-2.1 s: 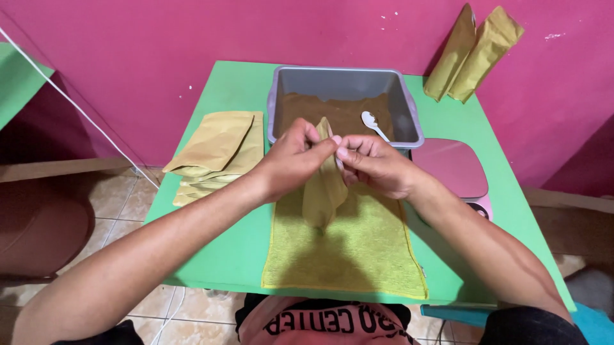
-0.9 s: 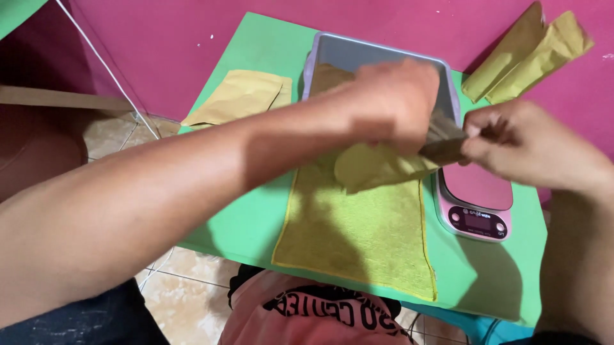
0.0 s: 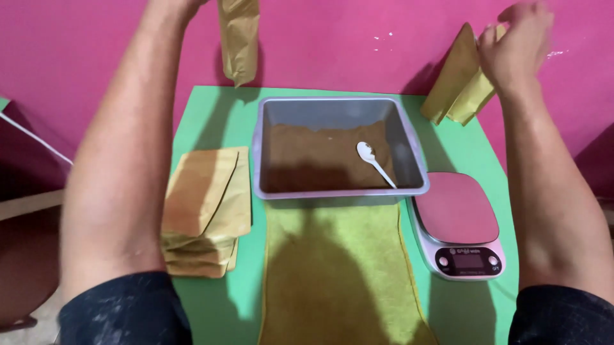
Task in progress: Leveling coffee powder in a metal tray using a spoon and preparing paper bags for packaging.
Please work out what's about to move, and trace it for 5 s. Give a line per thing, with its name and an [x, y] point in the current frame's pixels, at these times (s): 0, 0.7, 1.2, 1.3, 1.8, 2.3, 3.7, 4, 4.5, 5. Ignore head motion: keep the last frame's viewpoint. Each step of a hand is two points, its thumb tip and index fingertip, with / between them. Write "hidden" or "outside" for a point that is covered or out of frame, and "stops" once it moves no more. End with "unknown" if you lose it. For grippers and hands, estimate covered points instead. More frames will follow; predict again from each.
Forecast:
yellow-brown paper pouch: [451, 77] [449, 79] [480, 65] [478, 90] [347, 249] [342, 253] [353, 263] [362, 271] [422, 146] [344, 33]
right hand: [496, 29]/[495, 20] [487, 64]/[485, 46] [540, 22]/[561, 39] [545, 27]/[569, 56] [372, 237]/[384, 197] [353, 258]/[349, 197] [407, 265]/[388, 266] [407, 259]/[388, 249] [451, 97]/[442, 92] [360, 8]/[352, 10]

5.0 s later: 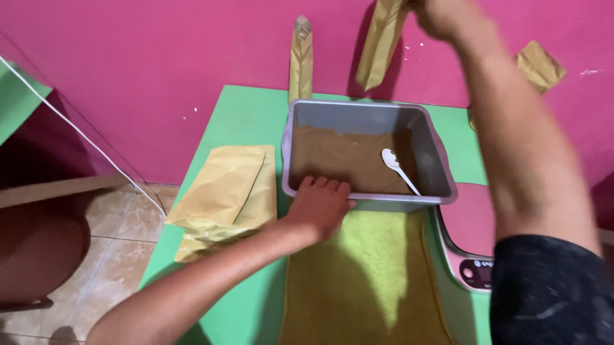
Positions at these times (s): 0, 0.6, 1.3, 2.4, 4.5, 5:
yellow-brown paper pouch: [382, 40] [354, 66] stops
yellow-brown paper pouch: [535, 72] [535, 72] [551, 82] [422, 288] hidden [386, 75]
left hand: [352, 204]/[342, 198] [353, 203]/[341, 198] [361, 209]/[348, 193] [414, 269]/[429, 253] [330, 216]/[335, 188] [327, 204]/[330, 183]
right hand: [399, 17]/[390, 18] [403, 46]/[386, 23] [580, 70]/[581, 72] [428, 305]/[427, 239] unknown

